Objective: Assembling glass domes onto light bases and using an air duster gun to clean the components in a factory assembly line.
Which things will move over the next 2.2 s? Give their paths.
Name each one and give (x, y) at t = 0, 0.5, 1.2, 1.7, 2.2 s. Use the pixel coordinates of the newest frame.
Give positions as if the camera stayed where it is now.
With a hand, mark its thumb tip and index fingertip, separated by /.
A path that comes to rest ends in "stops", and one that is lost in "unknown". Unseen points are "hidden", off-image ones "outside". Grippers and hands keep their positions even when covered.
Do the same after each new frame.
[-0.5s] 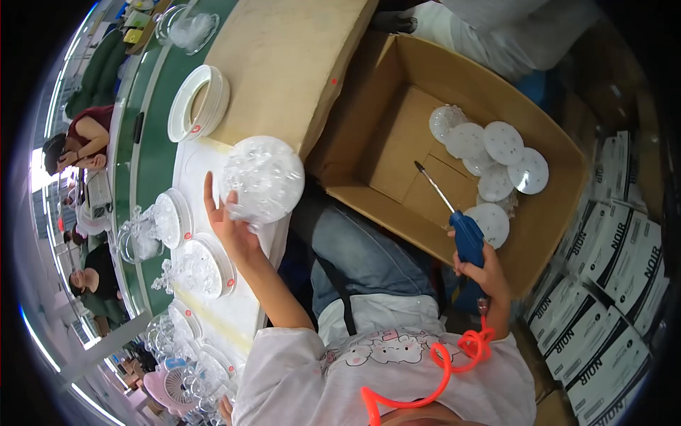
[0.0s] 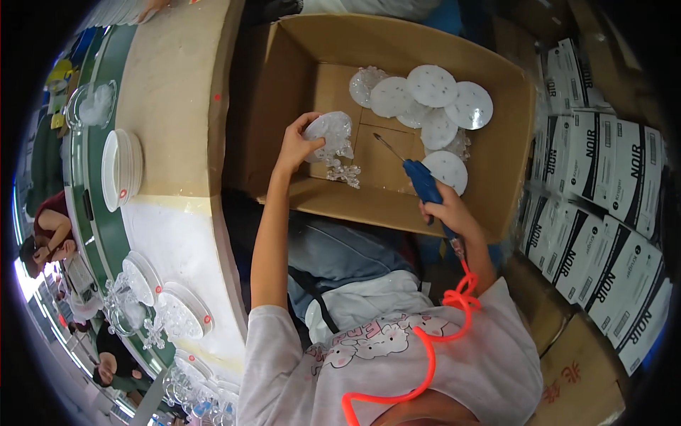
white round light base with clear crystal ornament: (331, 138) (330, 149) (322, 152) (172, 221) (159, 223)
blue air duster gun with orange coiled hose: (421, 181) (402, 178) (392, 180) (419, 183) (465, 189)
left hand: (323, 141)/(321, 115) (323, 150)/(323, 127) (326, 153)/(324, 129) (154, 244)/(133, 230) (142, 279)/(133, 278)
right hand: (425, 206)/(415, 185) (408, 199)/(400, 186) (406, 204)/(398, 186) (426, 203)/(422, 191) (460, 213)/(458, 194)

